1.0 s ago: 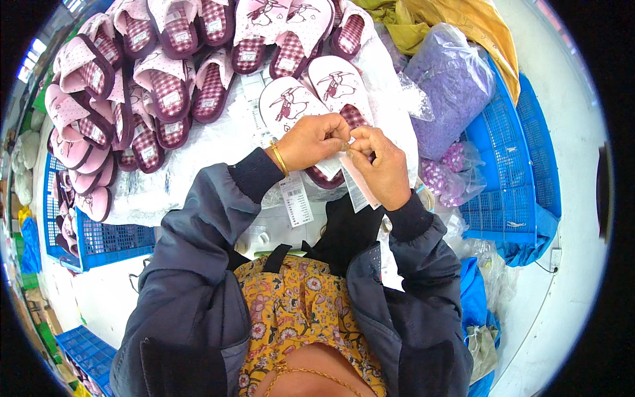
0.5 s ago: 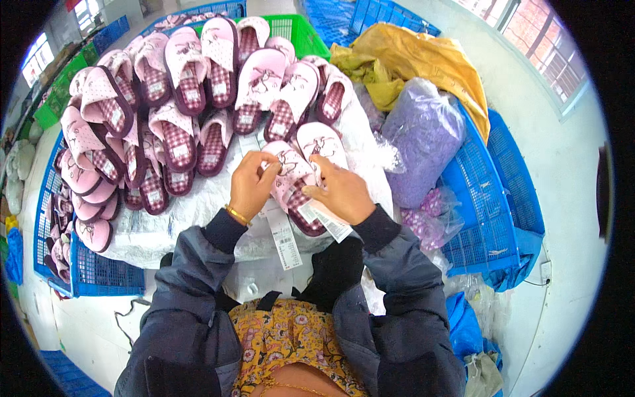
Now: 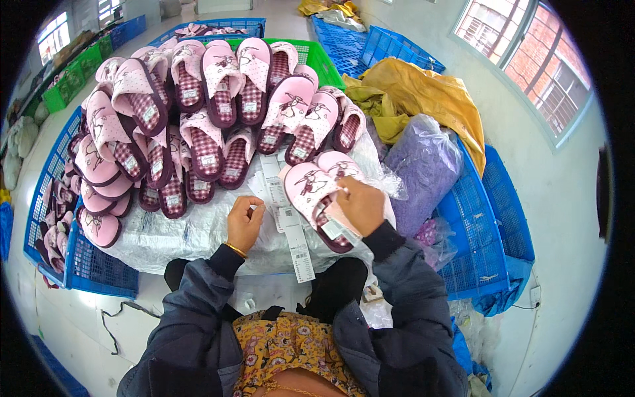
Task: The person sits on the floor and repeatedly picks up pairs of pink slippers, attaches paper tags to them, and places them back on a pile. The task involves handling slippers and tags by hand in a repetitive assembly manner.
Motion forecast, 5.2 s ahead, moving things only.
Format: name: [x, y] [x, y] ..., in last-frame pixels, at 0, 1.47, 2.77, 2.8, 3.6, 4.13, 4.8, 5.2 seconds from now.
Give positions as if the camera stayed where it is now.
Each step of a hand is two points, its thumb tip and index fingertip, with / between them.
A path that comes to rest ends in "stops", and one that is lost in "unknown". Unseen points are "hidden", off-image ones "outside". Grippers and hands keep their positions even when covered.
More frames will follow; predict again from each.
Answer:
long white barcode tag: [300, 254] [295, 257] [275, 227] [275, 226] [270, 229] [258, 227] [248, 222] [246, 218]
left hand: [263, 207]/[261, 205] [275, 231]/[274, 217] [268, 229]/[275, 218] [269, 229]/[276, 218] [265, 234]/[270, 218] [255, 222]/[265, 211] [253, 219]/[258, 208] [250, 216]/[257, 205]
right hand: [340, 191]/[342, 185] [306, 274]/[301, 267] [300, 261]/[296, 261] [301, 261]/[296, 261] [324, 269]/[319, 271] [351, 291]/[349, 292] [322, 339]/[321, 342] [330, 332]/[343, 332]

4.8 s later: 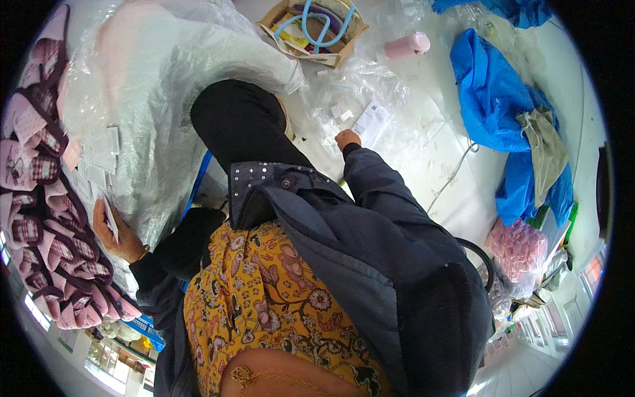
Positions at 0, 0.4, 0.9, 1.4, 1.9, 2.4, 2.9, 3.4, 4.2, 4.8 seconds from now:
small bundle of white labels: [342, 112] [342, 112] [341, 103] [340, 92] [181, 149] [153, 199] [154, 205] [194, 230] [206, 223] [113, 238]
left hand: [111, 208]/[100, 202] [106, 213]/[96, 205] [107, 217]/[97, 208] [115, 210]/[100, 203] [127, 228]/[101, 217] [146, 201]/[154, 181] [155, 207]/[153, 189] [195, 220]/[198, 204] [202, 207]/[214, 189] [109, 241]/[108, 220]
right hand: [335, 137]/[338, 137] [333, 128]/[347, 115] [331, 115]/[342, 114] [344, 93]/[339, 90] [201, 158]/[185, 125] [167, 178]/[161, 177] [177, 176]/[168, 160] [195, 216]/[193, 208] [208, 212]/[201, 209] [200, 203]/[199, 197]

